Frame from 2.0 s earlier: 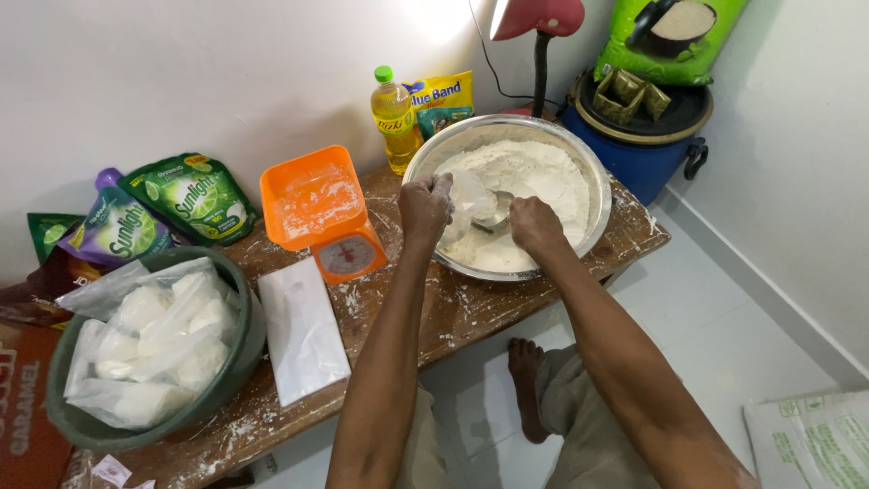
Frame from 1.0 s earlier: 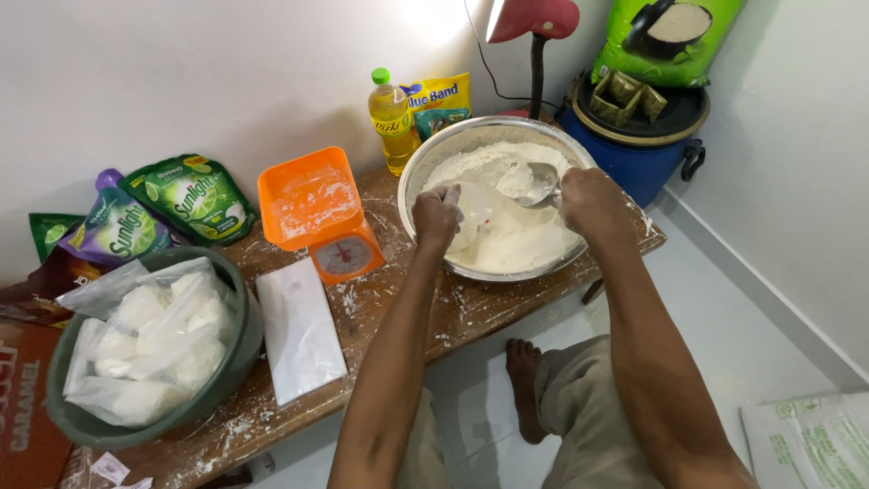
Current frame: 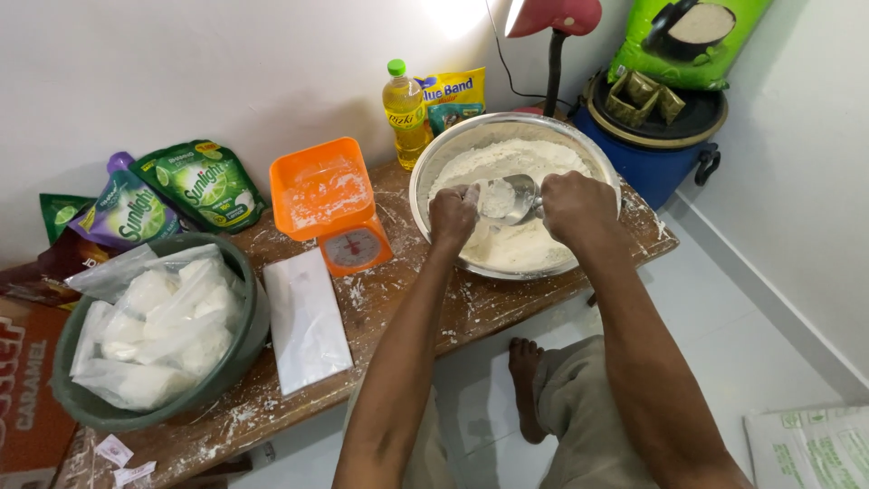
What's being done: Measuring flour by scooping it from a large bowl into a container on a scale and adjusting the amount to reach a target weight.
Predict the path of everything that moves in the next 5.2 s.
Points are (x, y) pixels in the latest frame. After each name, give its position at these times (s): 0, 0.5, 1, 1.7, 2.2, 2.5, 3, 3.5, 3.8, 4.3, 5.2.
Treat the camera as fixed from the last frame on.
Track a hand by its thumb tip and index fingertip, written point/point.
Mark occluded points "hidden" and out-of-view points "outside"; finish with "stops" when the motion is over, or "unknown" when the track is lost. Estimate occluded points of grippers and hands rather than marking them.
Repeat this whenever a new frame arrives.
metal flour scoop: (520, 200) (509, 205) (517, 196) (521, 222) (517, 226) (509, 227) stops
small clear plastic bag of flour: (482, 223) (480, 224) (482, 218) (488, 194) (488, 194) (493, 197) (491, 196) (480, 182) (463, 172) (372, 156) (294, 170)
left hand: (480, 189)/(483, 195) (487, 192)/(490, 196) (479, 194)/(482, 199) (470, 166)/(475, 173) (470, 163)/(475, 171) (480, 160)/(483, 167) (488, 170)/(476, 176) (463, 153)/(469, 163) (442, 133)/(451, 141) (338, 104)/(350, 108) (258, 135)/(270, 136)
right hand: (552, 207)/(553, 210) (544, 201)/(541, 223) (560, 199)/(555, 216) (548, 220)/(546, 224) (542, 224)/(541, 221) (501, 174)/(509, 198) (497, 174)/(496, 184) (489, 158)/(492, 176) (472, 146)/(479, 163) (383, 120)/(389, 141) (303, 143)/(308, 155)

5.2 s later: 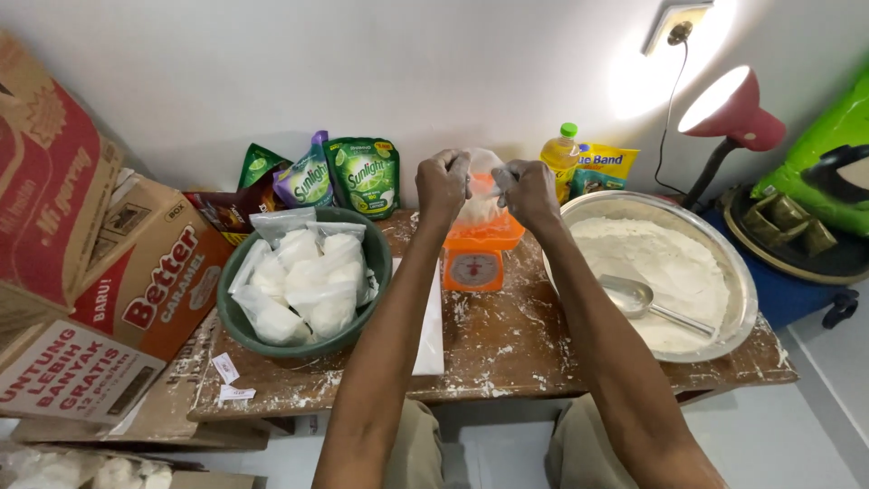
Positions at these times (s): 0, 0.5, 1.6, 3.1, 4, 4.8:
small clear plastic bag of flour: (479, 192) (480, 201) (480, 204) (480, 204) (510, 190) (612, 259)
left hand: (467, 156)/(471, 158) (473, 168)/(458, 166) (410, 233)/(412, 231) (440, 196)/(439, 196) (497, 166)/(501, 168) (615, 221)/(610, 232)
right hand: (495, 172)/(493, 182) (494, 175)/(495, 198) (572, 243)/(567, 252) (529, 206)/(525, 213) (530, 172)/(523, 175) (642, 235)/(630, 240)

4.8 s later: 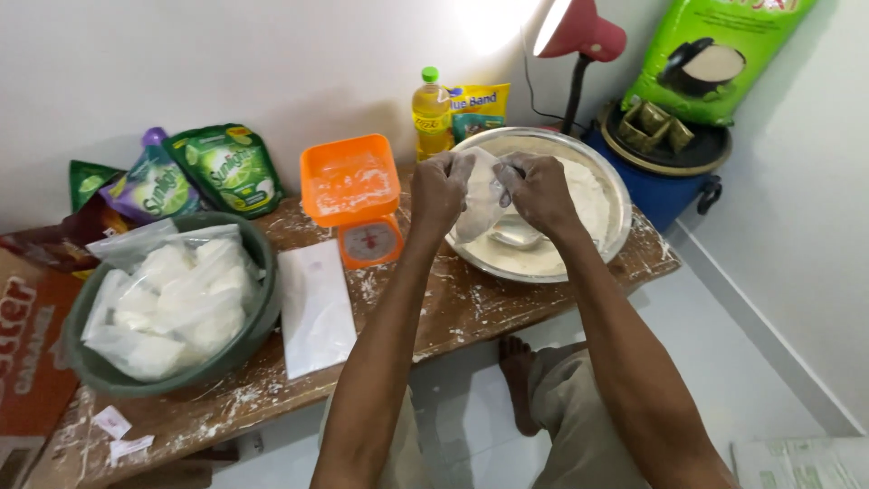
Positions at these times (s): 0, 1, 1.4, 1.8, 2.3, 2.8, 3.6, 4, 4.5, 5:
metal flour scoop: (525, 234) (522, 227) (511, 223) (512, 215) (546, 203) (570, 194) (540, 201) (539, 201) stops
small clear plastic bag of flour: (479, 197) (489, 201) (489, 201) (491, 200) (503, 200) (501, 220) (496, 226) (496, 226) (498, 230) (502, 231)
left hand: (472, 157)/(472, 170) (478, 166)/(482, 180) (477, 168)/(481, 182) (477, 167)/(481, 180) (489, 164)/(492, 177) (495, 182)/(499, 190) (491, 188)/(493, 193) (494, 189)/(495, 193) (495, 193)/(498, 198) (496, 197)/(501, 198)
right hand: (499, 165)/(490, 173) (543, 231)/(540, 232) (523, 232)/(524, 234) (522, 225)/(522, 235) (566, 222)/(567, 223) (593, 219)/(595, 219) (573, 223)/(574, 228) (574, 222)/(574, 227) (571, 221)/(566, 229) (559, 218)/(554, 224)

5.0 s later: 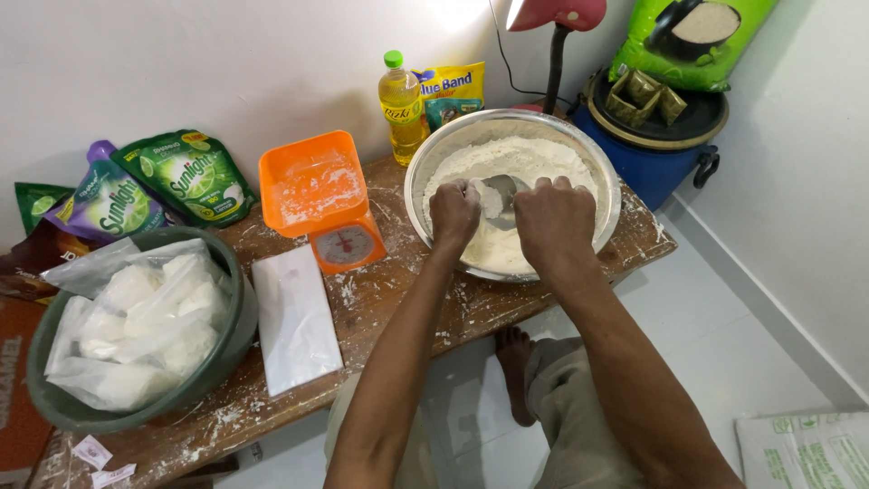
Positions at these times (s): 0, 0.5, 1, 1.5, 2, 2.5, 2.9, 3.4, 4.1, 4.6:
metal flour scoop: (504, 201) (501, 195) (506, 190) (537, 197) (519, 224) (518, 226) (506, 230) stops
small clear plastic bag of flour: (482, 225) (480, 224) (480, 220) (483, 204) (493, 195) (499, 190) (496, 189) (499, 191) (489, 201) (470, 182)
left hand: (473, 190)/(479, 191) (469, 188)/(475, 191) (469, 189)/(473, 191) (468, 176)/(473, 176) (478, 160)/(482, 161) (485, 157)/(491, 159) (477, 145)/(486, 151) (479, 149)/(486, 157) (471, 167)/(474, 173) (449, 140)/(452, 147)
right hand: (536, 213)/(532, 221) (535, 210)/(533, 210) (539, 204)/(537, 204) (577, 209)/(570, 215) (551, 217)/(552, 220) (554, 216)/(550, 214) (507, 183)/(498, 196) (513, 149)/(509, 183) (499, 171)/(503, 191) (484, 152)/(486, 170)

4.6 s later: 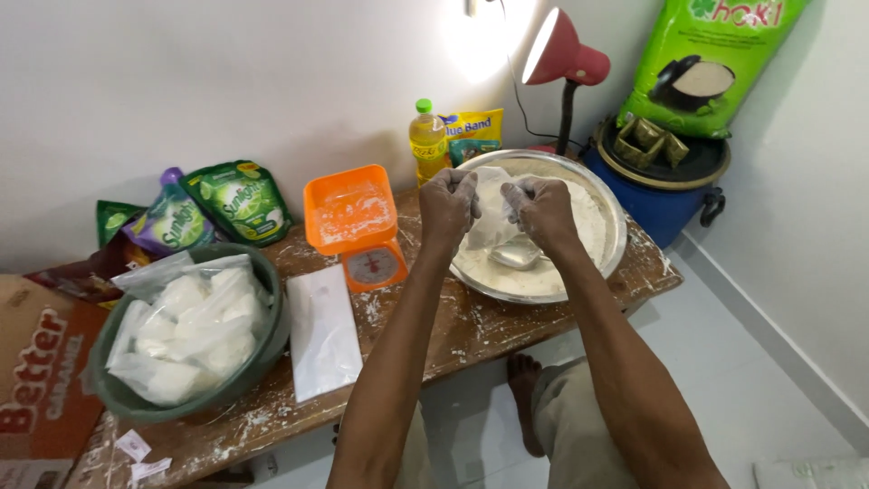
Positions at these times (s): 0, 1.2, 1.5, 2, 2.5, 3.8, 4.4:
small clear plastic bag of flour: (490, 209) (372, 180) (343, 183) (344, 193) stops
left hand: (473, 173)/(475, 178) (327, 134)/(334, 137) (297, 141)/(306, 144) (310, 163)/(315, 168) (309, 162)/(313, 171) (272, 275)/(277, 269) (259, 268)/(266, 260)
right hand: (503, 184)/(504, 199) (373, 138)/(378, 151) (345, 143)/(349, 156) (348, 169)/(350, 178) (347, 165)/(356, 181) (411, 216)/(413, 227) (410, 212)/(412, 220)

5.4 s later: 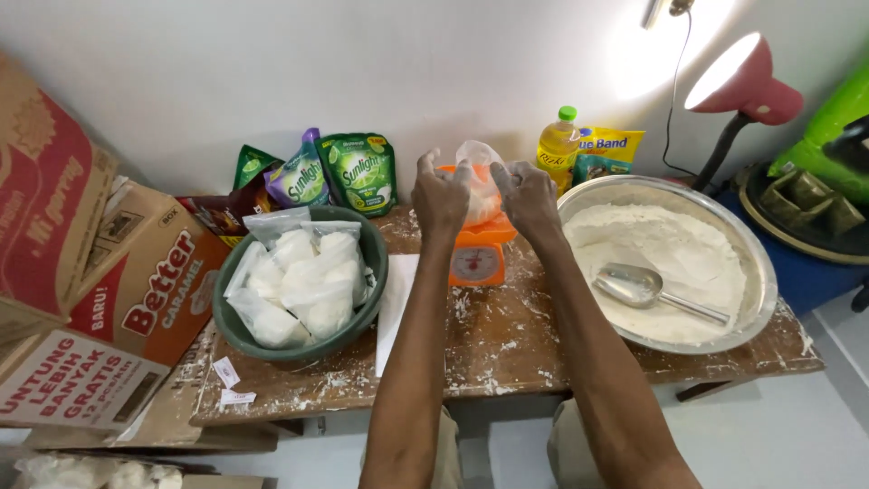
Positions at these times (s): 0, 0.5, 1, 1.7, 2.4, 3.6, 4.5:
metal flour scoop: (648, 291) (648, 291) (648, 291) (648, 291) (648, 291) (658, 283) (667, 268)
small clear plastic bag of flour: (479, 186) (482, 184) (502, 167) (599, 201) (632, 251) (618, 259) (615, 270)
left hand: (469, 161)/(439, 152) (469, 166)/(472, 170) (479, 146)/(483, 142) (586, 172)/(582, 182) (637, 217)/(629, 235) (624, 226)/(622, 240) (623, 241)/(615, 244)
right hand: (490, 164)/(500, 173) (494, 174)/(488, 190) (520, 154)/(512, 173) (626, 179)/(617, 200) (658, 235)/(651, 252) (694, 296)/(688, 301) (695, 294)/(694, 289)

